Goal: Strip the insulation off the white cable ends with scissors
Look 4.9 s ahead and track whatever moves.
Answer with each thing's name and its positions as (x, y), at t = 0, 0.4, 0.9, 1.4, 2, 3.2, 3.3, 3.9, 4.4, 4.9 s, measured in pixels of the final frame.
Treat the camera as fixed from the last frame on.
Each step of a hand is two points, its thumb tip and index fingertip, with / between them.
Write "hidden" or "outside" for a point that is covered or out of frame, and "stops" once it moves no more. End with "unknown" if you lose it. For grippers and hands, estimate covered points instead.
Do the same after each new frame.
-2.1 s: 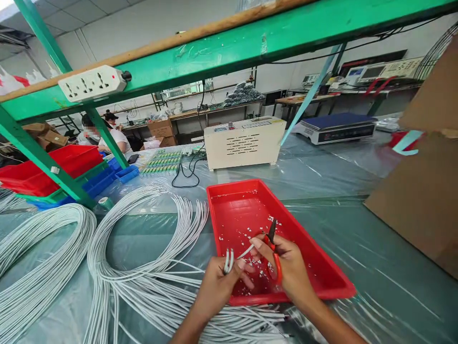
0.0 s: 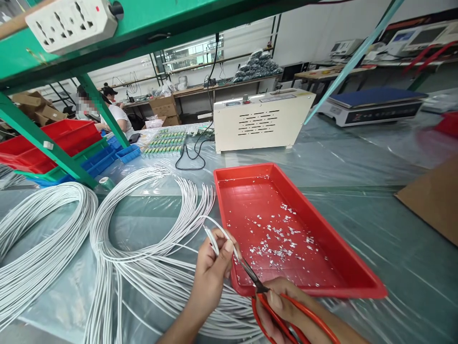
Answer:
red-handled scissors: (270, 301) (270, 299) (264, 298) (267, 299) (267, 299) (283, 283) (277, 286) (272, 289) (276, 285) (280, 247)
small bunch of white cable ends: (219, 240) (218, 240) (215, 238) (216, 240) (216, 240) (219, 245) (223, 245) (233, 252) (234, 250) (231, 248)
left hand: (233, 239)/(235, 245) (233, 240)/(235, 244) (228, 236)/(231, 244) (229, 239)/(232, 247) (230, 239)/(232, 247) (233, 242)/(233, 252) (236, 245)/(237, 255) (247, 254)/(252, 265) (249, 255)/(252, 265) (246, 253)/(246, 264)
right hand: (264, 290)/(268, 332) (260, 285)/(267, 326) (240, 305)/(263, 311) (260, 290)/(271, 335) (260, 288)/(269, 335) (254, 266)/(267, 283) (249, 270)/(258, 277) (267, 285)/(274, 297) (260, 278)/(264, 285) (279, 249)/(280, 252)

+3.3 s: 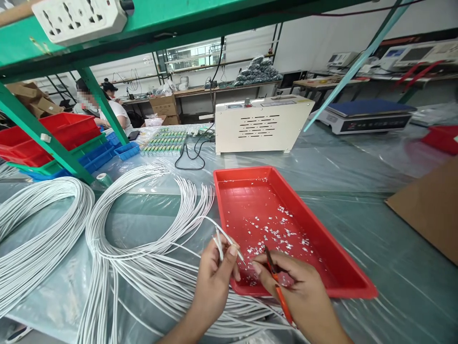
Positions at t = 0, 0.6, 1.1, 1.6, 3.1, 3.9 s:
red-handled scissors: (277, 285) (271, 288) (275, 284) (279, 247) (270, 279) (284, 241)
small bunch of white cable ends: (224, 244) (234, 250) (235, 249) (233, 246) (236, 260) (230, 254)
left hand: (238, 244)/(238, 254) (248, 252)/(252, 264) (251, 253)/(252, 264) (248, 251)/(247, 262) (246, 258)/(248, 265) (242, 250)/(240, 256)
right hand: (250, 268)/(257, 275) (266, 284)/(274, 295) (260, 277)/(263, 283) (278, 249)/(279, 252) (260, 268)/(262, 275) (280, 240)/(284, 245)

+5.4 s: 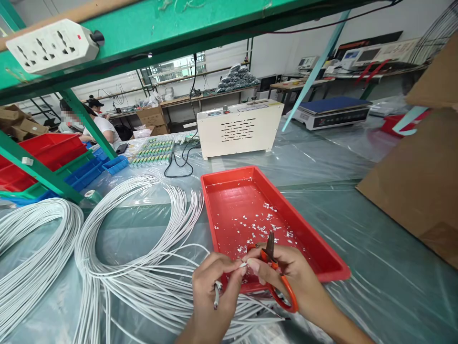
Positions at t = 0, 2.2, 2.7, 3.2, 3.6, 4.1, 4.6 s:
red-handled scissors: (273, 268) hidden hidden (242, 298) (240, 302) (260, 283) (259, 277)
small bunch of white cable ends: (230, 271) (203, 249) (203, 249) (202, 247) (200, 248) (209, 256) (218, 259)
left hand: (240, 271)/(246, 272) (213, 242)/(221, 258) (213, 243)/(222, 257) (212, 241)/(219, 256) (210, 240)/(219, 255) (217, 248)/(226, 258) (226, 255)/(237, 257)

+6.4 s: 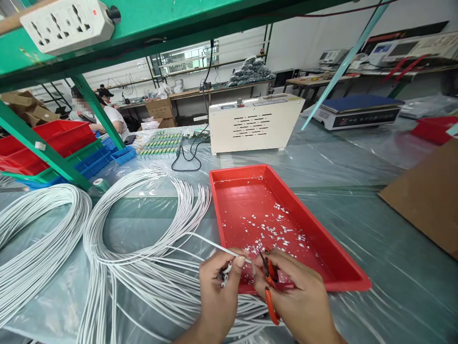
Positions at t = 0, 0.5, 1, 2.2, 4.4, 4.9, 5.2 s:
red-handled scissors: (270, 285) (268, 288) (285, 254) (283, 282) hidden (265, 266) (273, 258)
small bunch of white cable ends: (230, 259) (228, 257) (228, 252) (227, 250) (230, 250) (240, 250) (225, 248)
left hand: (242, 256)/(254, 258) (240, 254)/(249, 260) (240, 248)/(243, 266) (240, 249)/(235, 265) (248, 266)/(237, 261) (253, 269)/(240, 257) (240, 252)/(229, 252)
right hand: (260, 268)/(257, 276) (258, 274)/(258, 283) (277, 247)/(276, 251) (251, 272)/(252, 282) unknown

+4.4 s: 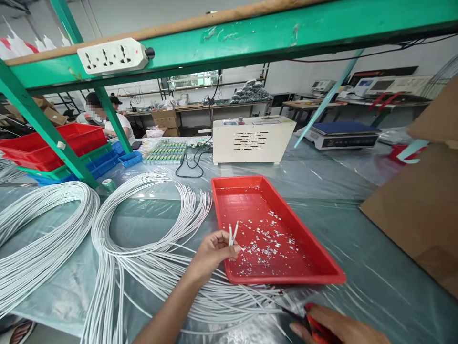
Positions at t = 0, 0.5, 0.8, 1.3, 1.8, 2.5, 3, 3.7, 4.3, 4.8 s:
red-handled scissors: hidden (260, 255) (267, 249) (263, 265) (264, 271) (254, 280) (254, 281) (250, 279) (259, 268) (257, 267)
small bunch of white cable ends: (232, 239) (240, 242) (227, 240) (223, 241) (217, 236) (212, 238) (212, 238) (211, 237) (220, 250) (222, 254)
left hand: (246, 250)/(237, 248) (250, 256)/(239, 249) (239, 242)/(229, 244) (240, 240)/(247, 250) (230, 236)/(228, 245) (225, 235)/(226, 240) (227, 236)/(228, 241) (225, 234)/(226, 243) (235, 246)/(235, 252) (236, 252)/(239, 258)

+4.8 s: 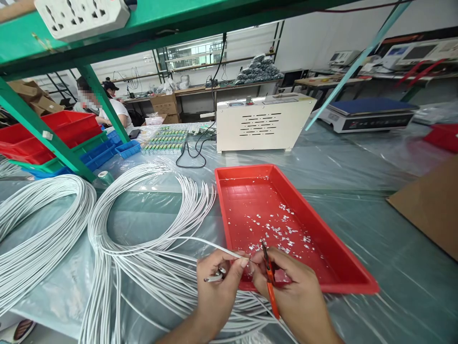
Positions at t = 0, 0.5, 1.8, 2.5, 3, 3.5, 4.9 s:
red-handled scissors: (270, 279) (270, 286) (271, 287) (267, 297) (266, 297) (259, 293) (270, 283)
small bunch of white cable ends: (227, 261) (227, 260) (217, 246) (215, 245) (214, 245) (212, 243) (231, 257)
left hand: (244, 259)/(248, 266) (245, 255)/(247, 268) (235, 244)/(238, 244) (231, 243)/(234, 244) (231, 243)/(234, 243) (228, 239)/(232, 244) (249, 259)/(257, 265)
right hand: (255, 267)/(256, 274) (259, 270)/(260, 282) (249, 298)/(260, 305) (260, 289)/(270, 339) (259, 291)/(267, 335) (250, 293)/(261, 320) (263, 279)/(272, 283)

